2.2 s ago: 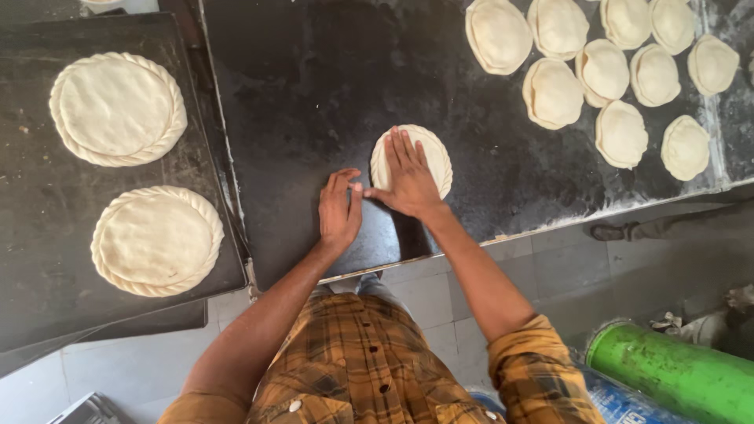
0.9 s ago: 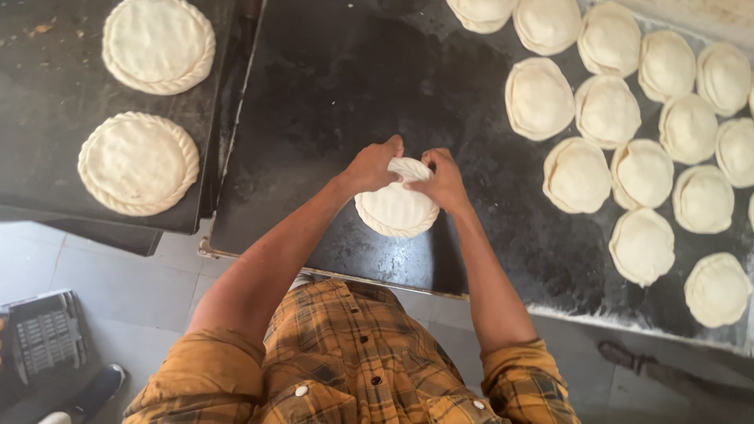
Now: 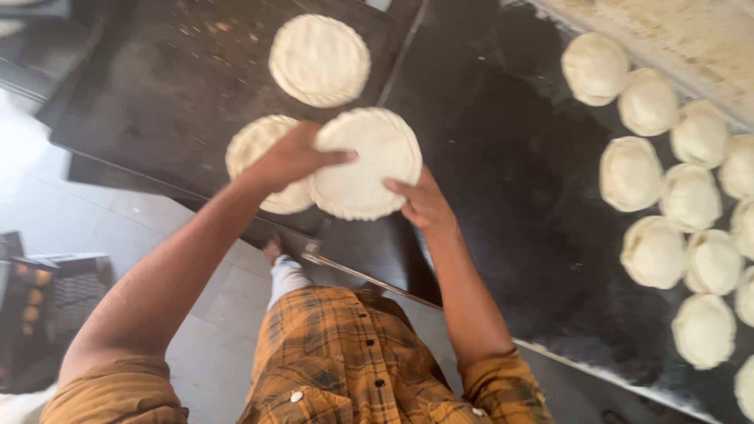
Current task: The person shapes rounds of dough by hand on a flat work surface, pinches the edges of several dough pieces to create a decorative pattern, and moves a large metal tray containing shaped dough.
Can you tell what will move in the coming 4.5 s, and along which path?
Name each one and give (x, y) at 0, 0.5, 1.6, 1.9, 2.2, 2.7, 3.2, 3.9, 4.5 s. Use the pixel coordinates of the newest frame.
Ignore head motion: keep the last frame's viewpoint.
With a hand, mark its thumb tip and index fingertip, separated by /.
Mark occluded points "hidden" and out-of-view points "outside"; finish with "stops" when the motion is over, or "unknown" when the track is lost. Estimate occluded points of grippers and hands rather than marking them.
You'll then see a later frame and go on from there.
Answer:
flat dough round with braided edge: (366, 164) (257, 17) outside outside outside hidden hidden hidden hidden
filled dough round with uneven rim: (630, 173) (630, 173) (630, 173) (630, 173) (630, 173) (630, 173) (630, 173) (649, 160) (674, 158)
left hand: (355, 159)/(349, 155) (235, 0)/outside (177, 115)/(180, 111) (271, 159)/(276, 153) (367, 202)/(370, 200) (487, 244)/(490, 243) (581, 221)/(569, 213) (637, 168)/(614, 165) (654, 157)/(629, 156)
right hand: (384, 181)/(381, 145) (283, 22)/(286, 3) (220, 79)/(224, 9) (290, 129)/(306, 80) (402, 249)/(414, 231) (504, 341)/(511, 332) (655, 285)/(652, 274) (645, 139)/(651, 141) (658, 148)/(665, 141)

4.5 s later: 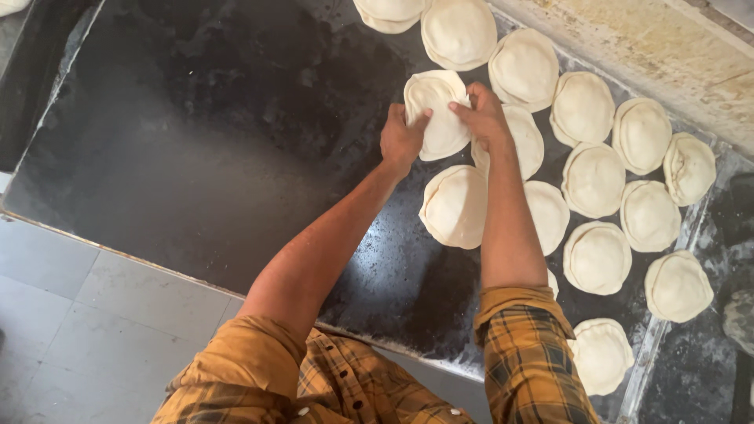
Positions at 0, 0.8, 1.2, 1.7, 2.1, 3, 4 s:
filled dough round with uneven rim: (437, 114) (313, 237) (301, 234) (290, 231) (305, 242) (320, 234) (320, 234)
left hand: (429, 113)/(409, 112) (297, 216)/(295, 205) (292, 245)/(294, 199) (295, 246)/(306, 201) (298, 263)/(305, 210) (289, 286)/(307, 249) (304, 257)/(314, 218)
right hand: (451, 105)/(461, 97) (349, 240)/(357, 227) (318, 245)/(343, 225) (287, 237)/(315, 199) (304, 267)/(333, 221) (296, 286)/(314, 257) (344, 254)/(364, 235)

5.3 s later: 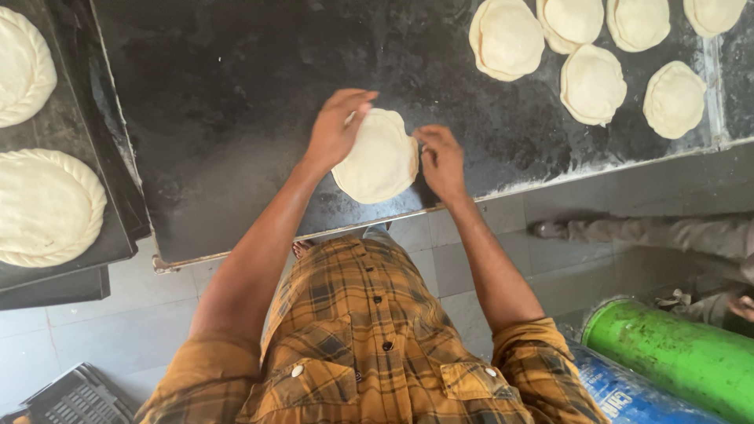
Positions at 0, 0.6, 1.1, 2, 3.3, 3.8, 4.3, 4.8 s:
left hand: (366, 106)/(372, 96) (337, 137)/(331, 125) (336, 134)/(331, 127) (336, 135)/(330, 130) (339, 138)/(332, 133) stops
right hand: (428, 152)/(415, 133) (433, 152)/(424, 144) (420, 171)/(413, 150) (417, 159)/(428, 146) (409, 172)/(419, 166) (416, 182)/(424, 170) (386, 211)/(396, 181) (391, 184)/(398, 183)

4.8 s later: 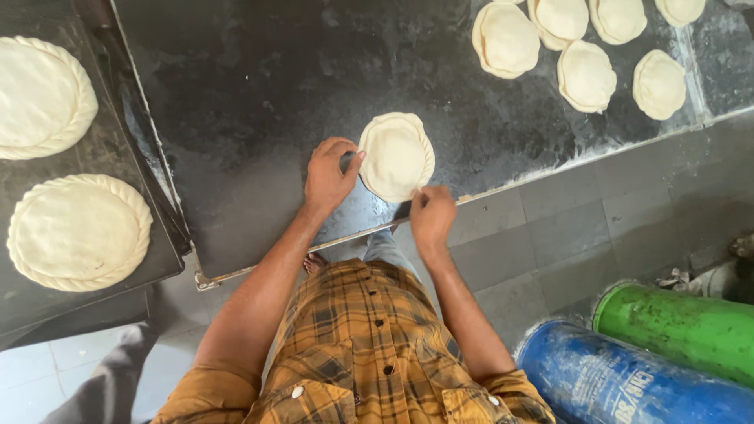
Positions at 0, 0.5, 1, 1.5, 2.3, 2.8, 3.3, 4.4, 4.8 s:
filled dough round with uneven rim: (396, 157) (397, 160) (376, 175) (381, 200) (319, 198) (411, 221) (422, 207) (469, 174) (461, 215)
left hand: (361, 154)/(355, 149) (361, 156)/(357, 153) (341, 145)/(337, 138) (377, 164)/(371, 153) (328, 167)/(315, 150) (417, 190)/(402, 180) (425, 200)/(416, 176) (471, 187)/(459, 172) (438, 224)/(417, 224)
right hand: (414, 190)/(420, 189) (427, 198)/(428, 189) (433, 184)/(440, 179) (430, 154)/(424, 158) (478, 204)/(461, 198) (427, 197)/(436, 182) (436, 200)/(438, 187) (485, 166)/(480, 141) (479, 182)/(474, 177)

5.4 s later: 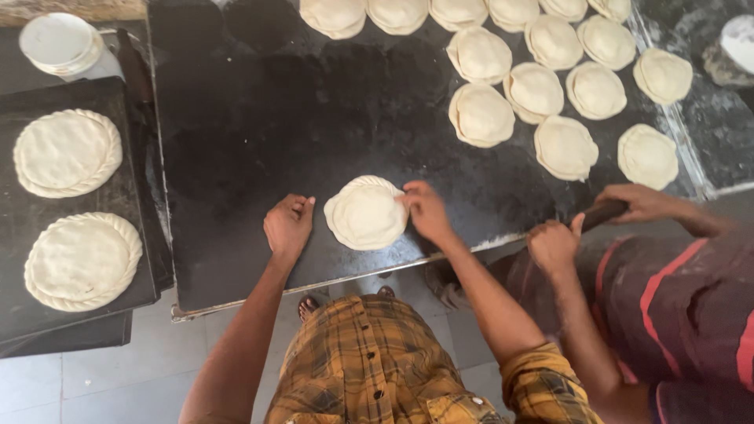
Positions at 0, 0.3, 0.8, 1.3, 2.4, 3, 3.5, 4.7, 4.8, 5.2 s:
filled dough round with uneven rim: (368, 212) (371, 209) (372, 211) (364, 222) (371, 215) (367, 215) (364, 213) (378, 204) (382, 210) (383, 209)
left hand: (312, 201)/(305, 204) (314, 200)/(307, 203) (315, 202)/(308, 205) (313, 210)/(306, 212) (322, 207)/(314, 210) (317, 209)/(310, 212) (315, 208)/(308, 212) (357, 181)/(349, 168) (380, 181)/(367, 176) (397, 200)/(390, 171)
right hand: (410, 202)/(397, 195) (402, 194)/(404, 187) (411, 200)/(414, 190) (407, 236)/(397, 222) (408, 222)/(413, 214) (403, 227)/(410, 219) (405, 232)/(407, 225) (412, 188)/(417, 179) (413, 190)/(420, 180) (395, 212)/(410, 199)

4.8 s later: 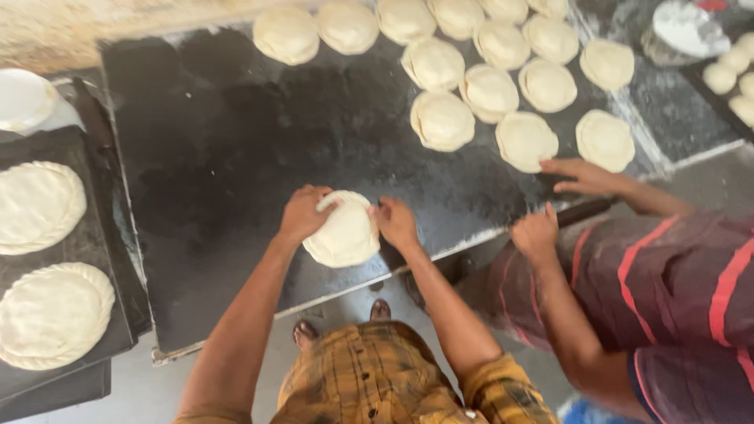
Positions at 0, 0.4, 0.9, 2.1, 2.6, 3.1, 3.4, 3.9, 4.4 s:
filled dough round with uneven rim: (343, 228) (341, 229) (358, 220) (369, 206) stops
left hand: (337, 201)/(324, 196) (352, 220)/(345, 191) (345, 215)/(327, 198) (315, 209)/(308, 208) stops
right hand: (373, 206)/(380, 197) (355, 230)/(370, 216) (382, 198)/(388, 180) (400, 184)/(393, 176) (400, 199)/(390, 189) (397, 197)/(393, 189) (402, 192)/(404, 180) (401, 208)/(393, 200) (396, 214)/(392, 203)

